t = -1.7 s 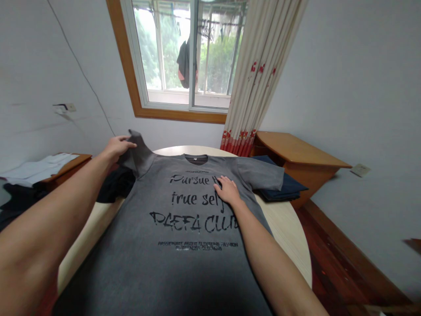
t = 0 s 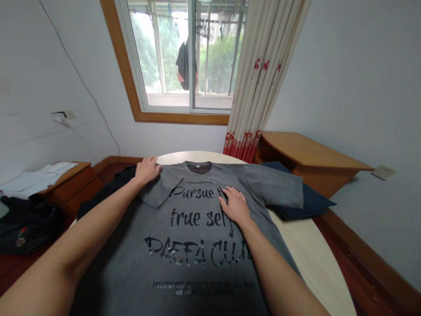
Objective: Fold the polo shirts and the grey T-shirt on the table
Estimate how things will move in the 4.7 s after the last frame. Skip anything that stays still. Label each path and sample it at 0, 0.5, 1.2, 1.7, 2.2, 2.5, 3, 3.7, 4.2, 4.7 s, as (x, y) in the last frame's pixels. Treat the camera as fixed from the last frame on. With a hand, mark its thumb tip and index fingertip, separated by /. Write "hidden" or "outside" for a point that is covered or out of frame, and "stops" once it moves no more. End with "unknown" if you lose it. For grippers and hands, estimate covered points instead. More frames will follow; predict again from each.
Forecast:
grey printed T-shirt: (199, 248) (199, 251) (199, 251) (202, 250) (203, 249) (200, 257) (201, 247) (202, 248) (206, 247) (203, 250)
left hand: (161, 165)/(157, 160) (169, 179)/(167, 169) (173, 194)/(173, 186) unknown
right hand: (220, 198)/(222, 190) (220, 198)/(222, 190) (220, 198)/(222, 191) (278, 184)/(281, 185) (285, 184)/(288, 183) (256, 172)/(260, 159) (225, 201)/(229, 189) (240, 170)/(242, 170) (241, 169)/(241, 165) (224, 177)/(229, 173)

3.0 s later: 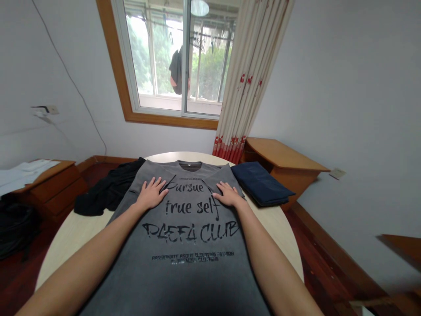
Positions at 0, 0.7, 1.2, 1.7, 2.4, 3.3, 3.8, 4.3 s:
left hand: (167, 189)/(165, 182) (168, 189)/(166, 182) (168, 190)/(167, 182) (168, 190)/(167, 182) (168, 190)/(167, 182) (159, 194)/(159, 187) (141, 186)/(135, 190) (173, 183)/(171, 180)
right hand: (213, 194)/(217, 184) (227, 168)/(228, 168) (227, 168)/(228, 165) (213, 175)/(217, 171) (209, 171)/(218, 168) (192, 208)/(196, 196) (200, 209)/(200, 200) unknown

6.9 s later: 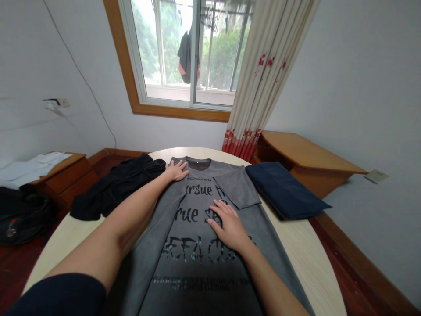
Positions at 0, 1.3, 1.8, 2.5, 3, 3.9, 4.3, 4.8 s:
grey printed T-shirt: (201, 248) (198, 257) (196, 266) (212, 271) (211, 272) (214, 247) stops
left hand: (190, 171)/(186, 162) (157, 254)/(158, 232) outside outside outside outside/(159, 315) (179, 293)/(176, 284) (195, 278)/(201, 244)
right hand: (210, 220)/(208, 208) (208, 217)/(209, 207) (211, 217)/(211, 212) (177, 266)/(179, 243) outside (158, 260)/(163, 233) (160, 216)/(164, 200) (164, 182)/(171, 172)

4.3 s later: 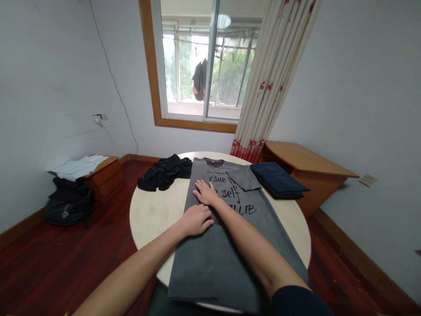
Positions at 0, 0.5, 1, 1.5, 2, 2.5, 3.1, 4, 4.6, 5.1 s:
grey printed T-shirt: (230, 219) (230, 219) (230, 219) (230, 219) (230, 221) (229, 219) (221, 219) (220, 217) (218, 213) (218, 213)
left hand: (213, 223)/(210, 223) (220, 221)/(222, 207) (221, 218)/(223, 205) (221, 221)/(222, 207) (223, 208)/(221, 206) (220, 210)/(222, 206) (220, 211)/(222, 206) (232, 228)/(237, 218) stops
right hand: (194, 192)/(194, 184) (192, 174)/(195, 168) (193, 164)/(196, 161) (218, 170)/(219, 170) (254, 187)/(254, 188) (249, 182)/(249, 185) (224, 180)/(227, 177) (224, 172)/(226, 170) (223, 171)/(225, 166) (221, 165)/(227, 163)

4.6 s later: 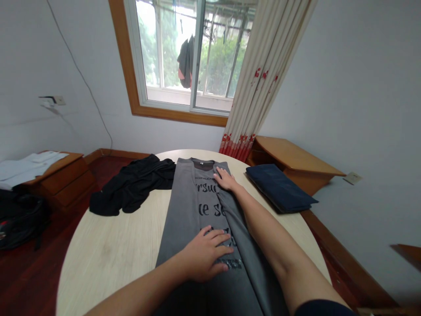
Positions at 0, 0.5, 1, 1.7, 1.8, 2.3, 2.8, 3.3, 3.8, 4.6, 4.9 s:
grey printed T-shirt: (210, 241) (210, 241) (211, 246) (211, 255) (212, 257) (206, 250) (204, 243) stops
left hand: (229, 272)/(234, 252) (229, 273)/(235, 252) (227, 270)/(233, 251) (212, 237)/(214, 235) (213, 238)/(214, 235) (219, 267)/(228, 260) (233, 296)/(230, 296) (233, 290)/(228, 280) outside outside/(259, 306) (241, 311)/(256, 306)
right hand: (213, 175)/(216, 169) (211, 167)/(218, 163) unknown

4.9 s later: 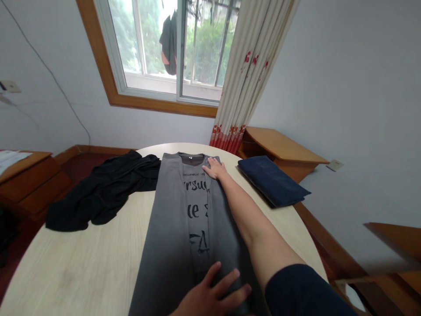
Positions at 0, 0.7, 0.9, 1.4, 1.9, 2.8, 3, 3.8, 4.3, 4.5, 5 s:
grey printed T-shirt: (195, 242) (195, 242) (195, 242) (195, 242) (195, 242) (201, 285) (210, 313) (197, 217) (204, 246) stops
left hand: outside outside/(256, 312) (222, 287)/(227, 257) (190, 283)/(195, 251) (121, 311)/(143, 285) outside outside (152, 297)/(146, 277) (170, 222)/(163, 220) (175, 211)/(168, 214) (167, 213)/(159, 214)
right hand: (203, 166)/(208, 159) (225, 164)/(221, 163) (217, 188)/(216, 181) outside (258, 272)/(243, 248) outside unknown

